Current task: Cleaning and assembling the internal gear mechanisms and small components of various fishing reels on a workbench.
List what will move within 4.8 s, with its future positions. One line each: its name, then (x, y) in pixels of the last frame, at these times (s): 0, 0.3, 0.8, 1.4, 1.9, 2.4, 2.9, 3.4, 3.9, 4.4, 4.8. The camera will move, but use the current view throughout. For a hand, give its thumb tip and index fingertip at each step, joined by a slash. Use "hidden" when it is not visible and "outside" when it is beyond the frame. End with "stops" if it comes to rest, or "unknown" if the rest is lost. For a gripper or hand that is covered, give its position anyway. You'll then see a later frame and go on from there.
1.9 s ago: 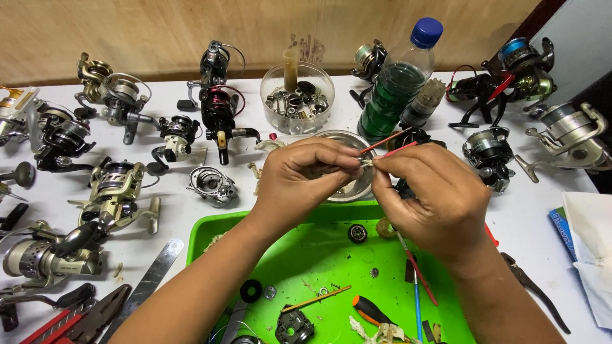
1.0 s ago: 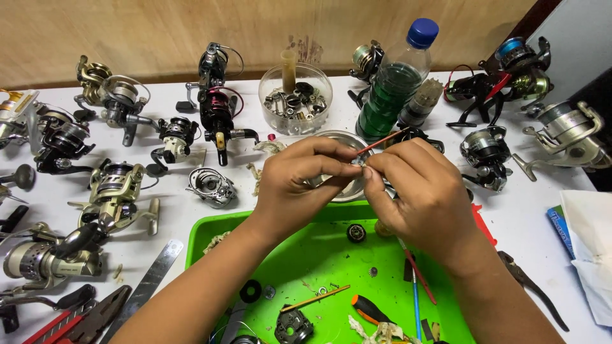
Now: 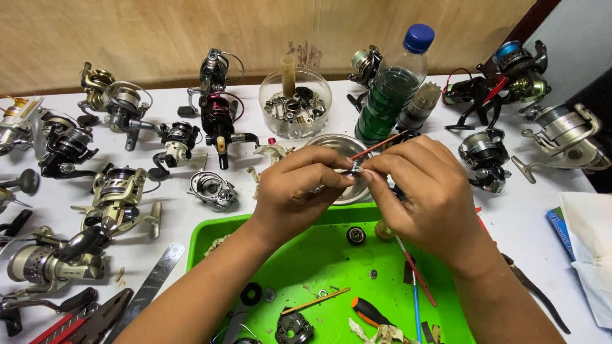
small grey metal reel part: (356, 167) (357, 169) (369, 154) (358, 158) (356, 167) (354, 175) (353, 182) (283, 260) (266, 281) (265, 280) (263, 277)
left hand: (350, 183)/(346, 185) (352, 185)/(347, 186) (338, 157)/(336, 136) (348, 168)/(347, 159) (338, 161)/(334, 157) (348, 180)/(347, 155) (321, 156)/(339, 151) (302, 137)/(335, 130) (301, 126)/(327, 121) (305, 132)/(331, 126) (301, 138)/(328, 134)
right hand: (365, 168)/(368, 168) (369, 168)/(371, 175) (375, 153)/(375, 145) (374, 157)/(373, 157) (354, 199)/(359, 194) (345, 217)/(358, 196) (359, 190)/(365, 176) (295, 261)/(279, 253) (271, 272)/(266, 267) (273, 269)/(265, 264) (271, 262)/(268, 259)

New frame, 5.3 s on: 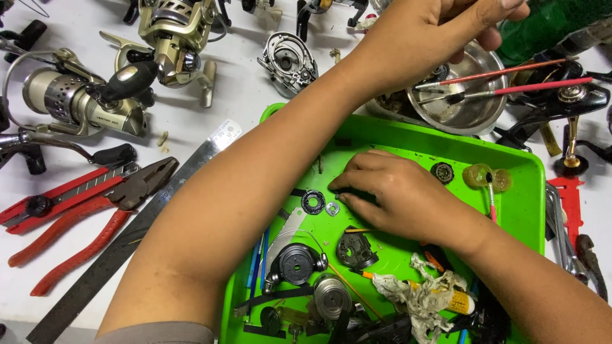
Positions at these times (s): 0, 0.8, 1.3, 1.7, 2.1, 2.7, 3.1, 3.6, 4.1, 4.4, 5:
left hand: (508, 3)/(526, 12) outside/(496, 38) outside/(494, 17) (504, 15)/(513, 14) (503, 12)/(511, 2) (498, 2)/outside outside (495, 2)/outside (493, 2)/outside outside outside
right hand: (340, 198)/(330, 188) (519, 180)/(520, 165) (553, 174)/(547, 153) (561, 189)/(542, 162) (553, 184)/(567, 148) (470, 59)/(471, 55) (452, 56)/(445, 65) (453, 72)/(446, 76) (451, 61)/(450, 63) (438, 65)/(438, 78) (456, 50)/(457, 47)

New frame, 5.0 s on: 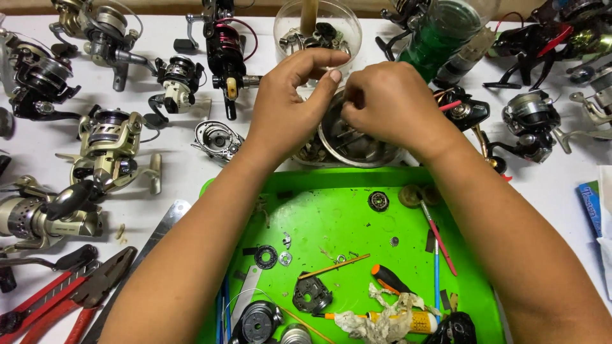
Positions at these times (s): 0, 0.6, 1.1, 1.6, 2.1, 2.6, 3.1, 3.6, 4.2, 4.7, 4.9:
small metal worm gear shaft: hidden (369, 95) (369, 96) (356, 88) (349, 100) (348, 102) (341, 96) (345, 98) (348, 105) stops
pink-handled paintbrush: (447, 106) (447, 106) (447, 106) (447, 106) (414, 120) (399, 113) (378, 105) (431, 81) (428, 96) (421, 99) (419, 106)
left hand: (335, 74)/(345, 61) (360, 109)/(364, 93) (357, 103)/(364, 95) (352, 90)/(353, 87) (341, 101)/(344, 97) (336, 106)/(339, 101) (328, 98)/(332, 92) (331, 100)/(336, 95) (336, 104)/(342, 102) stops
right hand: (350, 103)/(352, 99) (387, 96)/(378, 85) (384, 102)/(379, 94) (404, 113)/(404, 89) (425, 113)/(434, 104) (378, 124)/(375, 118) (357, 117)/(355, 112) (401, 84)/(396, 85) (391, 96)/(388, 95) (392, 102)/(389, 99) (390, 113)/(384, 103)

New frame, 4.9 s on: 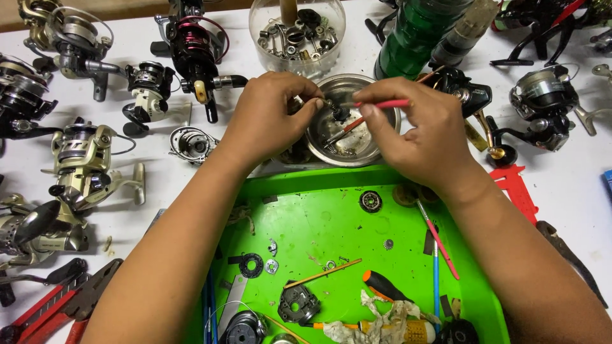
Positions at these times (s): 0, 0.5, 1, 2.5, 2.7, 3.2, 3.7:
pink-handled paintbrush: (380, 104) (374, 118) (373, 122) (382, 92) (371, 110) (375, 106) (391, 78)
left hand: (318, 103)/(321, 98) (318, 102)/(320, 100) (317, 100)/(319, 101) (318, 97)/(312, 106) (319, 96)/(309, 109) (320, 97)/(309, 112) (315, 103)/(316, 100)
right hand: (365, 108)/(358, 97) (363, 121)/(350, 113) (362, 127)/(347, 118) (375, 92)/(370, 87) (358, 109)/(356, 105) (361, 107)/(359, 100) (387, 83)/(397, 53)

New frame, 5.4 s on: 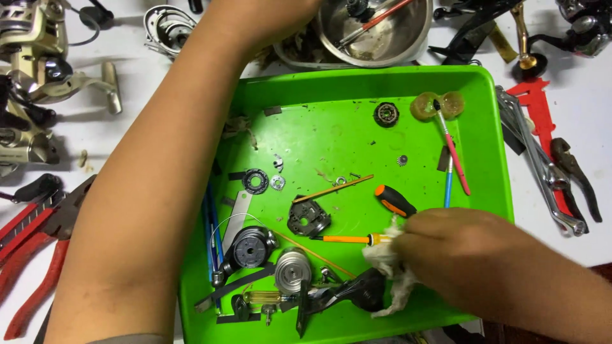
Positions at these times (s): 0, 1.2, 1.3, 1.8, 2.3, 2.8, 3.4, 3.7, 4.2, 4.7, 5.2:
crumpled dirty tissue: (390, 260) (429, 229) (425, 222) (432, 203) stops
long wooden skewer: (314, 254) (304, 249) (304, 250) (468, 30) outside outside outside outside outside outside outside
right hand: (415, 259)/(416, 267) (347, 256)/(351, 261) (344, 259)/(355, 261) (469, 64)/(433, 40) outside outside outside outside outside outside outside

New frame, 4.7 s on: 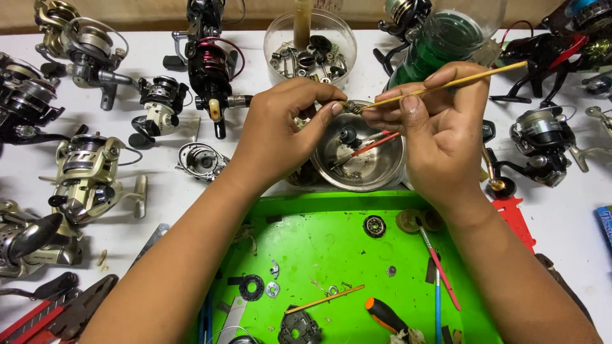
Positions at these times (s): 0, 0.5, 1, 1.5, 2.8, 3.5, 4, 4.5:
left hand: (339, 108)/(342, 99) (339, 108)/(342, 102) (340, 108)/(340, 109) (342, 106)/(341, 111) (343, 108)/(341, 112) (343, 111)/(346, 104) stops

